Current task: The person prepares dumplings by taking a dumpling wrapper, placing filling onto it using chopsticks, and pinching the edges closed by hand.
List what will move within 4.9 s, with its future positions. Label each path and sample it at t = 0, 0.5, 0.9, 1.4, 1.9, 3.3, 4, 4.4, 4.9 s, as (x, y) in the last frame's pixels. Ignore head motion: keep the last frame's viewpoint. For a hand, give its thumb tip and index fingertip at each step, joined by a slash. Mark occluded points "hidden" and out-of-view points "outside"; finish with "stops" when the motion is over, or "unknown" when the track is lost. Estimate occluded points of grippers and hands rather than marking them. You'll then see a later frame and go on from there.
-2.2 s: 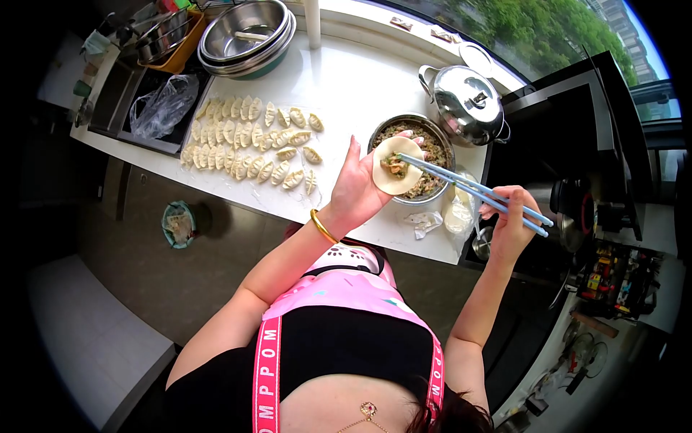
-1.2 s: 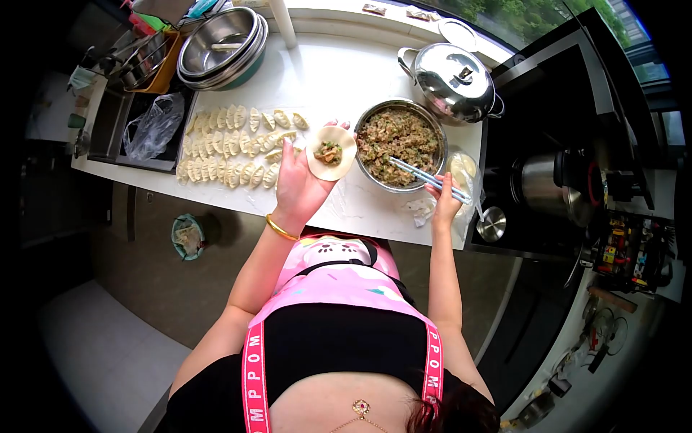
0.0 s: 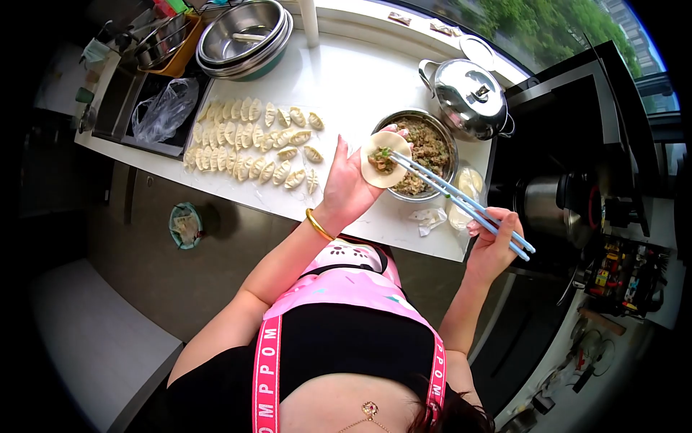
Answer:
dumpling wrapper with filling: (377, 162) (389, 167) (389, 171) (388, 162) (387, 152) (378, 166) (392, 176) (400, 182) (401, 180)
pair of light blue chopsticks: (462, 201) (457, 183) (457, 187) (439, 202) (441, 207) (451, 208) (469, 254) stops
right hand: (510, 213)/(486, 211) (510, 195)/(486, 193) (506, 196)/(485, 196) (497, 205)/(474, 208) (495, 210)/(476, 213) (453, 196)/(451, 199) (403, 221)/(415, 213) (400, 208)/(404, 207) (418, 184)/(430, 187)

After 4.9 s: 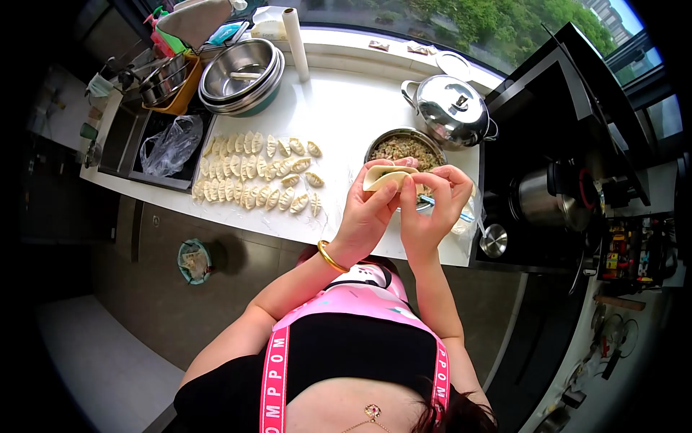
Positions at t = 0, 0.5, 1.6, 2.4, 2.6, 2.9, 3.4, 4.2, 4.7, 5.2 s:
left hand: (390, 182)/(393, 162) (386, 176)/(391, 169) (381, 180)/(380, 175) (386, 186)/(387, 179) (384, 190)/(385, 177) (377, 186)/(376, 180) (378, 181)/(376, 177) (393, 175)/(388, 167) (379, 177)/(379, 172) (381, 166)/(378, 162)
right hand: (405, 179)/(415, 180) (399, 178)/(411, 175) (389, 180)/(394, 177) (398, 181)/(403, 179) (411, 179)/(411, 178) (407, 179)/(407, 178) (402, 179)/(402, 179) (406, 171)/(408, 171) (420, 165)/(419, 167) (417, 162)/(416, 162)

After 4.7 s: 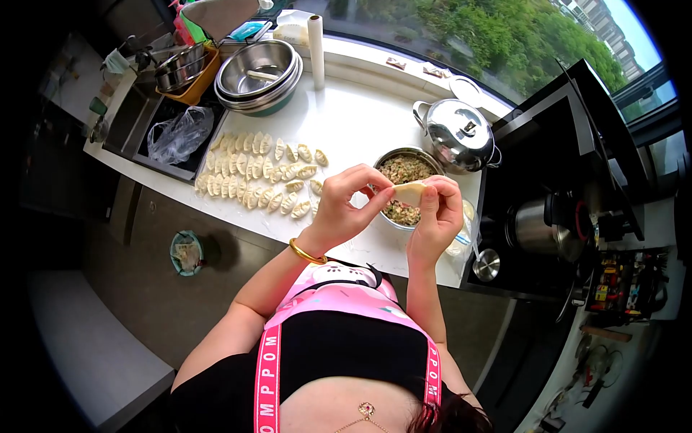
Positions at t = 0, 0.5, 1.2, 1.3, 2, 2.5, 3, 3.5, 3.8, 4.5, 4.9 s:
left hand: (389, 193)/(389, 189) (392, 184)/(390, 179) (390, 188)/(390, 183) (389, 187)/(387, 184) (390, 183)/(389, 181) (400, 182)/(400, 177) stops
right hand: (429, 187)/(427, 188) (427, 183)/(425, 183) (436, 178)/(432, 179) (435, 178)/(431, 179) (430, 180)/(427, 183) (415, 183)/(418, 181) (405, 182)/(412, 183) (408, 184)/(419, 183) stops

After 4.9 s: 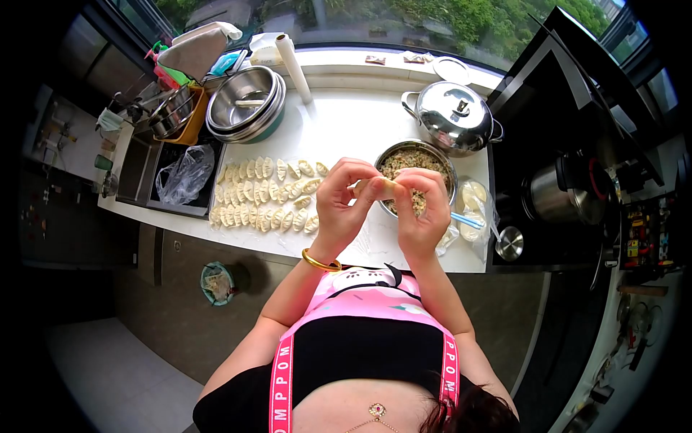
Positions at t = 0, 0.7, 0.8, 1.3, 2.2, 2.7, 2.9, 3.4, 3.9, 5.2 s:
left hand: (382, 183)/(378, 177) (376, 179)/(372, 175) (376, 179)/(372, 174) (383, 182)/(381, 177) (376, 181)/(373, 178) (378, 191)/(381, 184) (376, 188)/(375, 177) (368, 185)/(364, 170) (372, 191)/(370, 184) (378, 192)/(381, 187)
right hand: (393, 184)/(404, 181) (402, 188)/(409, 188) (402, 186)/(409, 186) (401, 184)/(405, 184) (390, 187)/(397, 185) (385, 186)/(389, 179) (383, 187)/(384, 178) (389, 182)/(394, 181) (387, 189)/(389, 183) (382, 194)/(391, 177)

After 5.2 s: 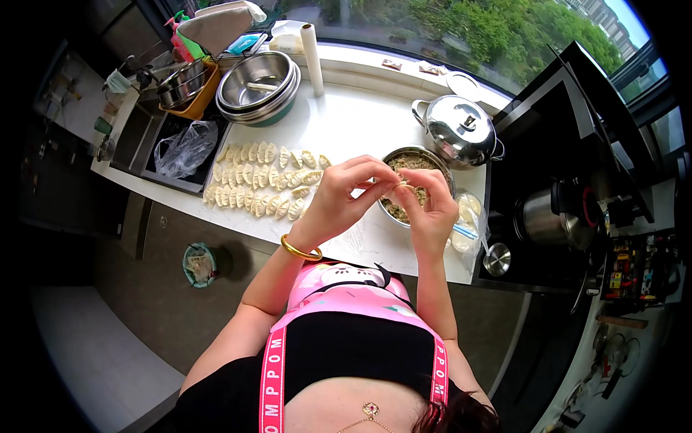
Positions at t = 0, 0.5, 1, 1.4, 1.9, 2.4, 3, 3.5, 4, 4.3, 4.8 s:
left hand: (391, 186)/(395, 181) (385, 181)/(382, 168) (382, 183)/(383, 178) (382, 182)/(384, 178) (384, 189)/(385, 171) (383, 191)/(377, 164) (379, 183)/(379, 178) (388, 195)/(385, 188) (388, 189)/(387, 184) (389, 188)/(388, 184) (379, 177)/(378, 172)
right hand: (394, 189)/(404, 174) (398, 184)/(402, 184) (395, 188)/(401, 182) (391, 190)/(397, 185) (392, 189)/(397, 180) (393, 186)/(397, 183) (387, 188)/(393, 184) (393, 190)/(400, 186) (400, 188)/(401, 185) (402, 186)/(401, 181) (407, 197)/(408, 188)

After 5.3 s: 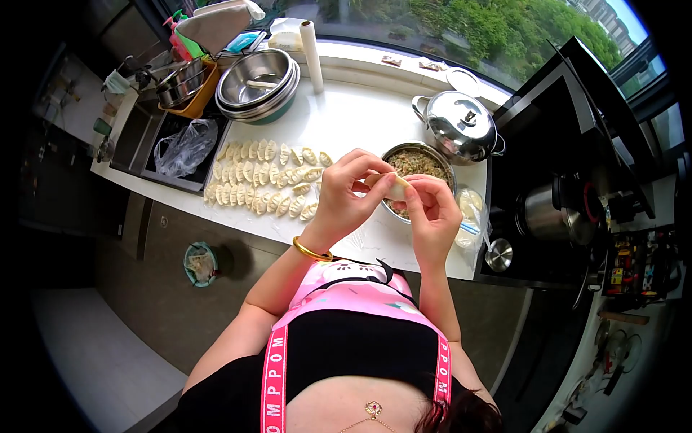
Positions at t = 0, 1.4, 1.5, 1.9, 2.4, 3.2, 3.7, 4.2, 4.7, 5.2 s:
left hand: (389, 177)/(390, 172) (392, 180)/(392, 176) (391, 179)/(390, 175) (393, 180)/(393, 172) (392, 183)/(397, 178) (389, 191)/(393, 169) (395, 195)/(401, 165) (393, 182)/(396, 172) (391, 187)/(396, 181) (398, 203)/(400, 171)

